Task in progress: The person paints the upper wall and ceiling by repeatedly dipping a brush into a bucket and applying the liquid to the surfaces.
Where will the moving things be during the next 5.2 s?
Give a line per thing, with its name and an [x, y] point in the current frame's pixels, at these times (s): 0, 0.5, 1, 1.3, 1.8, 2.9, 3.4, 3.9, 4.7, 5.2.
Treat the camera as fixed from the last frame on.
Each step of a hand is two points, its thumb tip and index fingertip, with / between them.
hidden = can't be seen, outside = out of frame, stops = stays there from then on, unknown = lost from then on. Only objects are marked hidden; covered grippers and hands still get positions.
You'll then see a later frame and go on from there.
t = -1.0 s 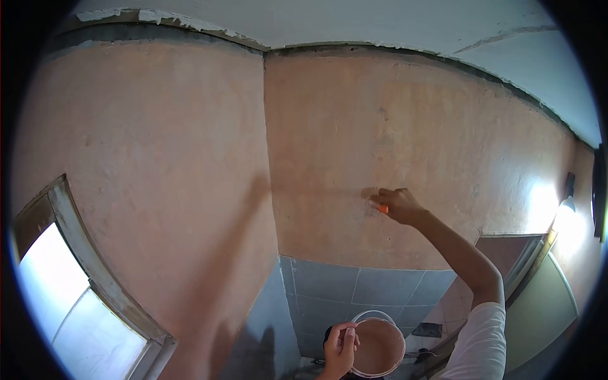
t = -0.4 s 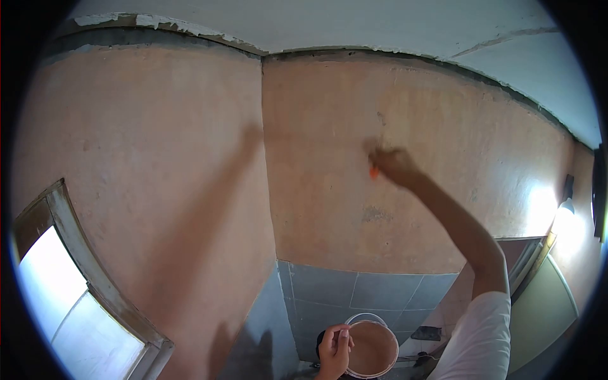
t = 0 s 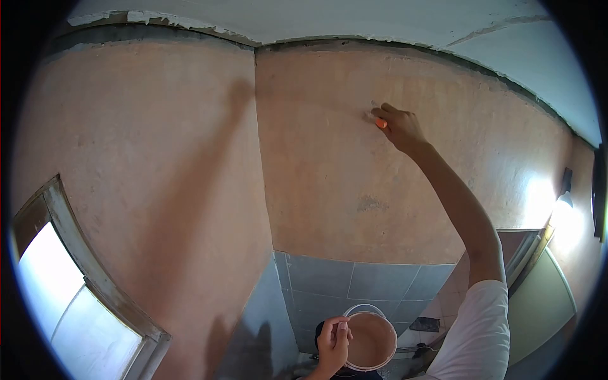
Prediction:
paintbrush with orange-tipped handle: [374, 119] [363, 182] [361, 244] [369, 202] [366, 220] [360, 258] [355, 270] [383, 275] [434, 288] [415, 138]
small white paint bucket: [368, 341] [362, 342] [359, 342] [359, 339] [354, 338] [349, 340] [349, 341] [366, 348] [415, 368] [406, 354]
left hand: [344, 324]/[347, 319] [339, 326]/[342, 321] [336, 325]/[338, 321] [336, 323]/[338, 319] [331, 324]/[333, 320] [326, 324]/[328, 321] [325, 326]/[327, 322] [340, 330]/[337, 322] [394, 350]/[394, 339] [383, 336]/[385, 328]
right hand: [378, 120]/[376, 115] [361, 182]/[360, 177] [365, 249]/[360, 243] [370, 203]/[368, 193] [363, 225]/[360, 217] [363, 260]/[358, 254] [356, 275]/[355, 269] [380, 276]/[372, 268] [433, 286]/[424, 277] [414, 139]/[408, 137]

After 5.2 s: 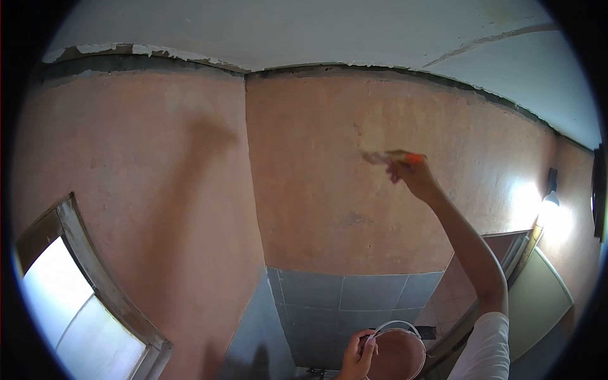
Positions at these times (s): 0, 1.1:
paintbrush with orange-tipped handle: [391, 158] [379, 165]
small white paint bucket: [394, 355] [377, 354]
left hand: [371, 339]/[373, 332] [348, 335]/[351, 328]
right hand: [391, 159]/[386, 157] [380, 165]/[370, 161]

